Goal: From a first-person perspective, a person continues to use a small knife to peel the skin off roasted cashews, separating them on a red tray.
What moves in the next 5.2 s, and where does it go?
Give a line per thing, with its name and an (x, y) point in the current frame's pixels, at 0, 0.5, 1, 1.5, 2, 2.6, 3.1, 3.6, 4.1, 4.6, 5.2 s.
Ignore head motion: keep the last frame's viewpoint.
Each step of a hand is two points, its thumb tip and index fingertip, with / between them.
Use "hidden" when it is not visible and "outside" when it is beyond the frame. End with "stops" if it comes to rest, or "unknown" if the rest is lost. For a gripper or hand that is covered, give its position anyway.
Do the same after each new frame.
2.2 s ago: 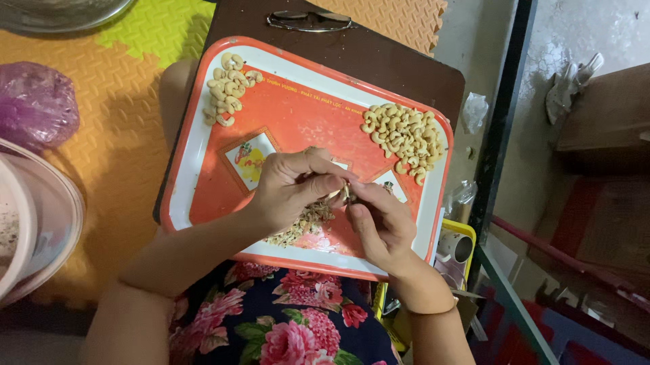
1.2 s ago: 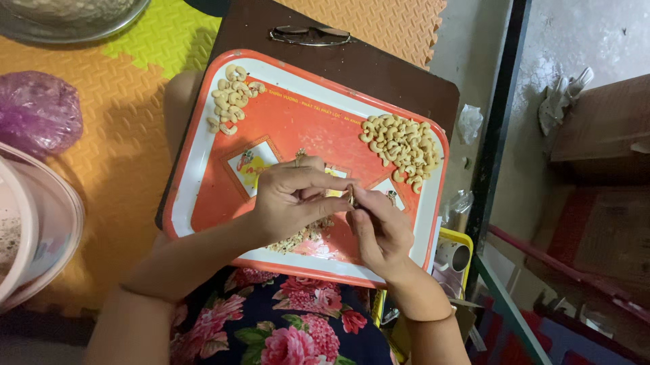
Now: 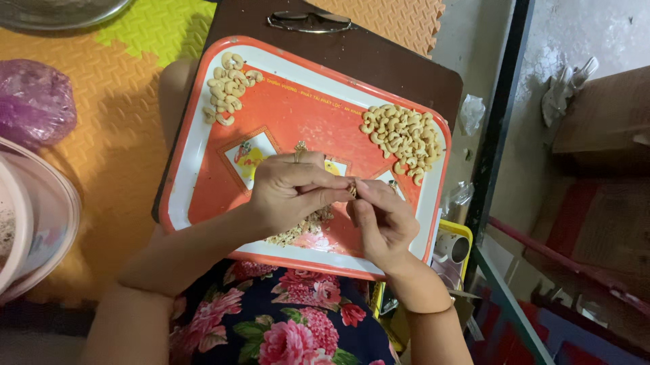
small black-handled knife: (355, 195) (360, 193) (356, 197) (354, 197) (356, 216) (364, 210) (349, 191) (353, 181) (350, 177) (386, 191) (382, 187)
cashew nut: (351, 190) (352, 180) (352, 185) (351, 187) (348, 190) (348, 175) (341, 162) (340, 159) (343, 159) (359, 180) (352, 189)
left hand: (350, 192)/(352, 181) (338, 177)/(348, 165) (331, 175)/(344, 175) (339, 186)/(352, 177) (340, 180)/(327, 179) (334, 175)/(337, 166) (334, 164)/(334, 159) (335, 159)/(343, 168) (336, 160)/(346, 168) (347, 186)/(349, 177) (340, 197)/(353, 190)
right hand: (361, 201)/(358, 182) (366, 202)/(363, 176) (361, 202)/(360, 179) (359, 200)/(356, 181) (361, 207)/(351, 181) (368, 197)/(356, 173) (357, 202)/(347, 171) (361, 190)/(350, 161) (361, 187)/(355, 154) (366, 180)/(368, 180) (354, 184)/(358, 184)

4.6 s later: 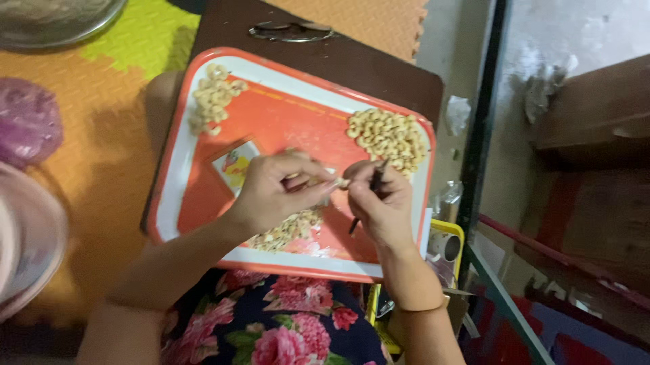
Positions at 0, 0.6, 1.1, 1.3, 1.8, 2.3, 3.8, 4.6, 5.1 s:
small black-handled knife: (370, 193) (366, 189) (335, 191) (338, 191) (337, 186) (340, 183) (340, 174) (344, 184) (342, 182)
cashew nut: (342, 184) (336, 192) (330, 170) (331, 171) (330, 168) (329, 165) (332, 164) (333, 172) (332, 173)
left hand: (330, 190)/(332, 181) (324, 200)/(336, 193) (322, 179)/(325, 169) (322, 179)/(325, 172) (318, 172)/(322, 165) (323, 165)/(329, 162) (328, 173)/(331, 164) (327, 175)/(329, 171) (324, 177)/(328, 172)
right hand: (350, 183)/(352, 183) (338, 187)/(342, 187) (341, 204)/(340, 171) (343, 202)/(341, 172) (342, 195)/(342, 164) (344, 190)/(342, 158) (349, 185)/(337, 159) (351, 192)/(341, 164) (350, 190)/(337, 165)

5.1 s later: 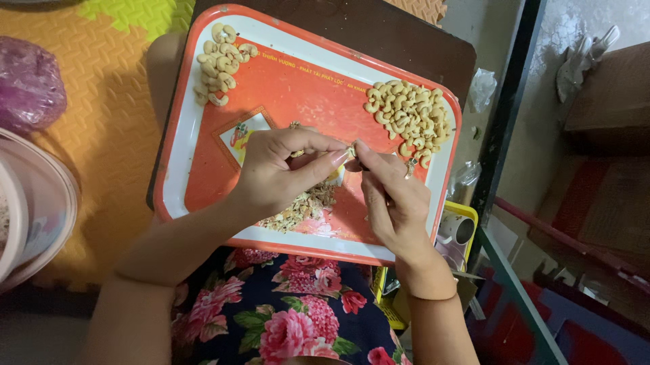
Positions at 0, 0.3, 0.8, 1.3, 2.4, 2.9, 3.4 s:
small black-handled knife: (361, 164) (361, 165) (360, 162) (361, 167) (362, 184) (358, 191) (349, 199)
cashew nut: (350, 153) (351, 153) (349, 145) (350, 152) (351, 160) (347, 171) (337, 179)
left hand: (341, 157)/(345, 152) (338, 159)/(341, 155) (337, 152)/(344, 140) (338, 157)/(346, 144) (334, 161)/(349, 151) (331, 167)/(350, 171) (318, 184)/(320, 186)
right hand: (369, 173)/(356, 145) (370, 171)/(356, 145) (368, 170)/(357, 146) (367, 179)/(360, 148) (371, 191)/(363, 155) (366, 199)/(357, 164) (359, 205)/(344, 173)

